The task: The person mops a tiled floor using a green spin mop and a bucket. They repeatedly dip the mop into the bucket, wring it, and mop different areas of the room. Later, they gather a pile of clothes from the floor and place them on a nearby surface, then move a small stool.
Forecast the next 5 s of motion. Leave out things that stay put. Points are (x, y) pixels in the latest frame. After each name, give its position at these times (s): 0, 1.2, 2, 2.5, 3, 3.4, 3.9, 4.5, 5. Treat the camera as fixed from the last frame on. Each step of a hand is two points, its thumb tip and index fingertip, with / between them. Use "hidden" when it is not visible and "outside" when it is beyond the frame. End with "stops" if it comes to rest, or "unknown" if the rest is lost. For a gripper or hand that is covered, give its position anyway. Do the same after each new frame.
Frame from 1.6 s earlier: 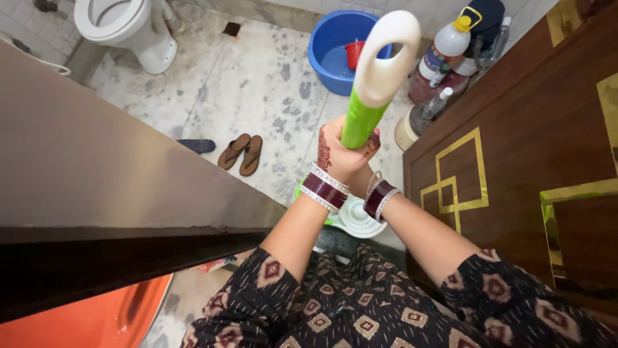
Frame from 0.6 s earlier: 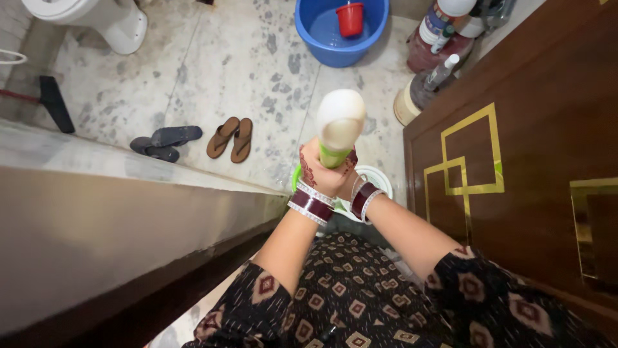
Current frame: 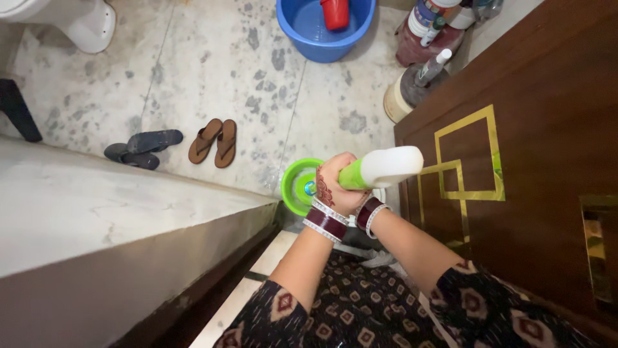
green spin mop: (354, 176) (394, 130) (500, 164) outside outside (475, 199) (515, 183) (467, 216) (416, 209)
left hand: (373, 180)/(357, 176) (311, 209)/(298, 194) (313, 208)/(303, 184) (343, 221)/(327, 189) (349, 228)/(335, 196) (432, 239)/(411, 172) (538, 189)/(547, 169) (460, 214)/(457, 187) (418, 206)/(415, 170)
right hand: (329, 183)/(322, 183) (359, 138)/(362, 142) (563, 47)/(568, 77) unknown

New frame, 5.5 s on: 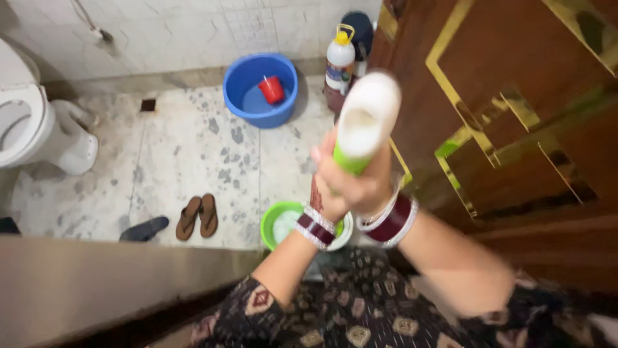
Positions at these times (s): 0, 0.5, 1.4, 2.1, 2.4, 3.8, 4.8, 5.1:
green spin mop: (350, 159) (325, 200) (344, 161) (264, 229) outside outside outside outside
left hand: (368, 178)/(350, 140) (344, 204)/(340, 197) (297, 217)/(293, 209) (291, 311)/(272, 304) outside outside outside outside
right hand: (315, 152)/(323, 151) (321, 215)/(333, 180) (317, 177)/(332, 189) outside outside unknown

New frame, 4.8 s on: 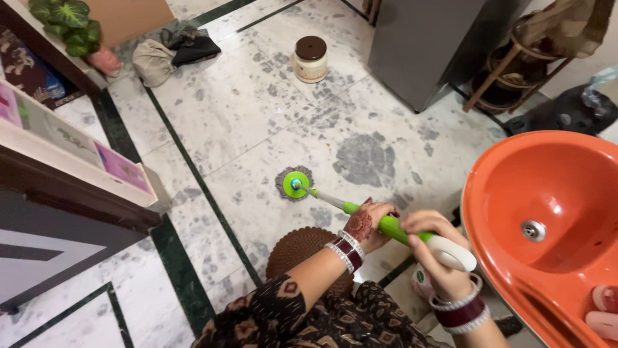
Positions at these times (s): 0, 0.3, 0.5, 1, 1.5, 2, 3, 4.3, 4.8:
green spin mop: (351, 208) (350, 208) (329, 206) (311, 207) (326, 205) (317, 190) (315, 141) (248, 223) (253, 251)
left hand: (396, 232)/(397, 212) (391, 230)/(395, 224) (357, 232)/(361, 229) (323, 229)/(326, 227) (342, 230)/(347, 227) (332, 216)/(333, 212) (331, 167)/(334, 169) (288, 233)/(285, 230) (297, 255)/(294, 253)
right hand: (412, 237)/(411, 235) (420, 236)/(414, 247) (370, 250)/(369, 254) (322, 270)/(330, 265) (359, 253)/(354, 246) (337, 235)/(336, 237) (305, 184)/(312, 182) (308, 257)/(305, 234) (319, 278)/(313, 260)

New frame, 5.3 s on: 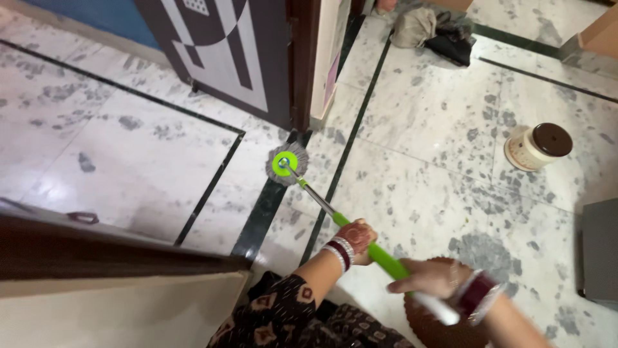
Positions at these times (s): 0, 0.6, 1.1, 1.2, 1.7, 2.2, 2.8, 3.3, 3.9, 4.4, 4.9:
green spin mop: (340, 219) (335, 260) (389, 244) (401, 242) (370, 215) (286, 179) (273, 188) (367, 206) (468, 307) (467, 218) (399, 152)
left hand: (371, 249)/(368, 246) (378, 274)/(381, 264) (420, 272)/(427, 257) (425, 273)/(433, 263) (381, 252)/(385, 244) (316, 224)/(310, 205) (301, 205)/(303, 200) (383, 236)/(388, 234) (451, 329)/(457, 334) (460, 243)/(460, 246) (393, 181)/(398, 179)
right hand: (393, 289)/(397, 273) (429, 297)/(397, 277) (463, 306)/(441, 292) (467, 311)/(448, 294) (396, 279)/(398, 255) (319, 216)/(315, 199) (325, 217)/(325, 223) (414, 265)/(412, 271) outside (434, 257)/(436, 257) (402, 199)/(404, 196)

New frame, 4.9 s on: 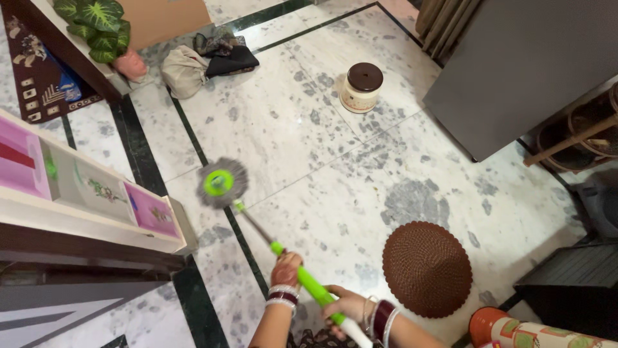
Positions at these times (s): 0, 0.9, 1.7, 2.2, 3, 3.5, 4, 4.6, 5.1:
green spin mop: (277, 248) (388, 202) (540, 302) (527, 305) (444, 296) outside outside outside outside
left hand: (299, 269)/(301, 264) (398, 224)/(399, 222) (437, 292)/(450, 275) (416, 290)/(427, 273) (402, 308)/(420, 277) outside outside outside outside
right hand: (326, 319)/(322, 292) (416, 267)/(411, 254) outside outside outside outside outside unknown

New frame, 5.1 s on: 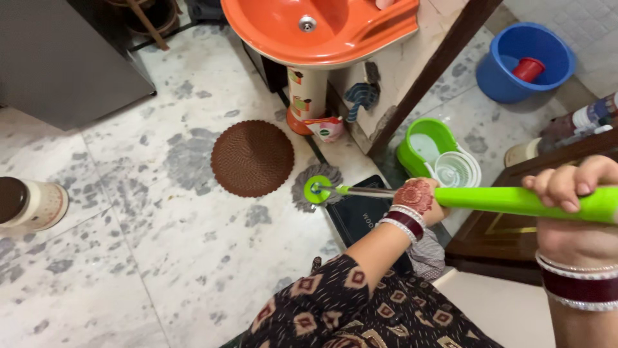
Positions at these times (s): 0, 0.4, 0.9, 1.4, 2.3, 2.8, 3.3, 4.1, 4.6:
green spin mop: (440, 197) (380, 182) (366, 141) (403, 108) (384, 231) (409, 146) (401, 112) (368, 260) (378, 301)
left hand: (448, 203)/(440, 196) (390, 186)/(379, 184) (369, 145)/(360, 145) (384, 120)/(380, 115) (366, 227)/(362, 232) (405, 141)/(393, 146) (417, 84)/(410, 84) (372, 236)/(359, 238) (372, 267)/(366, 297)
right hand: (606, 186)/(581, 210) (564, 129)/(498, 167) (482, 55)/(460, 94) outside/(523, 19) (408, 125)/(421, 132) (455, 22)/(470, 41) (475, 14)/(480, 38) (408, 156)/(402, 170) (434, 243)/(429, 241)

